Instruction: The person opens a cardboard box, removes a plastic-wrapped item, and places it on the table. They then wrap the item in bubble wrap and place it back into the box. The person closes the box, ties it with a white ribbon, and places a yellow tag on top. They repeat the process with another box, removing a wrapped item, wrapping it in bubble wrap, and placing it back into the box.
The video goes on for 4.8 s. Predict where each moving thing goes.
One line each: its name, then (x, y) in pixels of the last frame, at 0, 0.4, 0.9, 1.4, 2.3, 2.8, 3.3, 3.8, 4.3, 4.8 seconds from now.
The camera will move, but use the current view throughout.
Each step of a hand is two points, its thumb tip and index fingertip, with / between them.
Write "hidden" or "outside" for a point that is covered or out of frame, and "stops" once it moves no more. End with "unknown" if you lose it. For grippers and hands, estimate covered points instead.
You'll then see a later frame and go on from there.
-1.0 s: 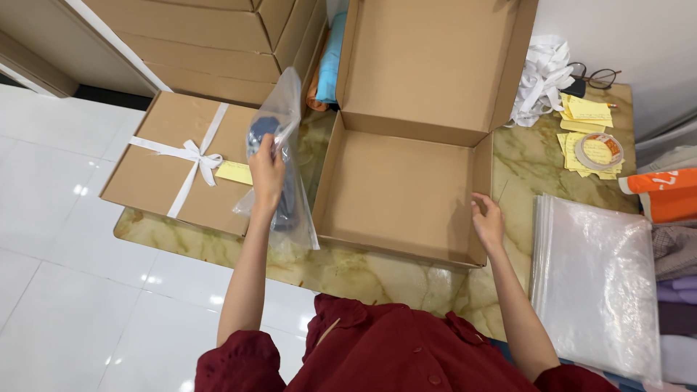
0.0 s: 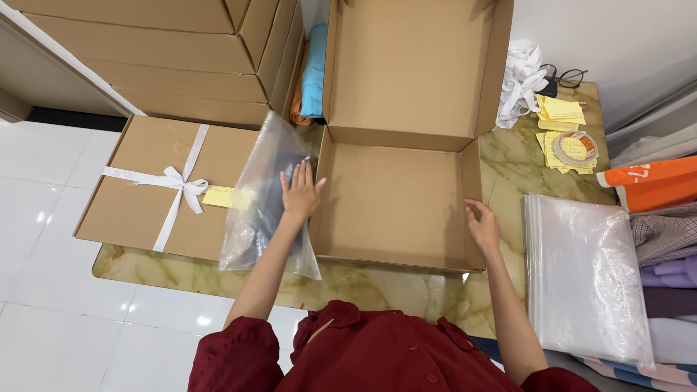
plain brown cardboard box with hinged lid: (403, 142) (401, 146) (405, 147) (406, 152) (410, 215) (407, 210) (413, 208) (410, 210) (416, 218) (412, 216)
left hand: (324, 178)/(310, 167) (306, 186)/(307, 180) (340, 82)/(329, 90) (326, 118)/(323, 113) (338, 156)/(341, 156) (340, 199)/(330, 181) (331, 194)/(320, 190) (336, 210)/(323, 210) (338, 219)/(319, 239) (332, 223)/(316, 241)
right hand: (468, 210)/(463, 200) (472, 215)/(466, 209) (476, 197)/(472, 177) (475, 198)/(470, 182) (487, 200)/(498, 179) (474, 230)/(491, 205) (494, 217)/(500, 200) (481, 232)/(500, 228) (483, 242)/(490, 259) (487, 256)/(494, 268)

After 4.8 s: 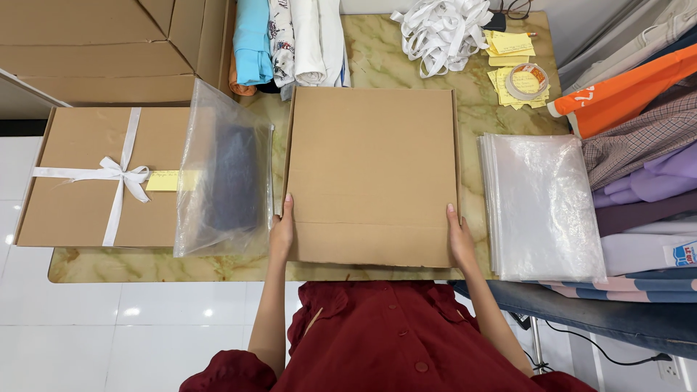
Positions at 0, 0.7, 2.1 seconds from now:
plain brown cardboard box with hinged lid: (372, 176) (373, 166) (378, 50)
left hand: (289, 195)/(280, 216) (286, 200)/(286, 210) (257, 115)/(256, 106)
right hand: (449, 205)/(462, 217) (420, 220)/(448, 201) (489, 128)/(493, 116)

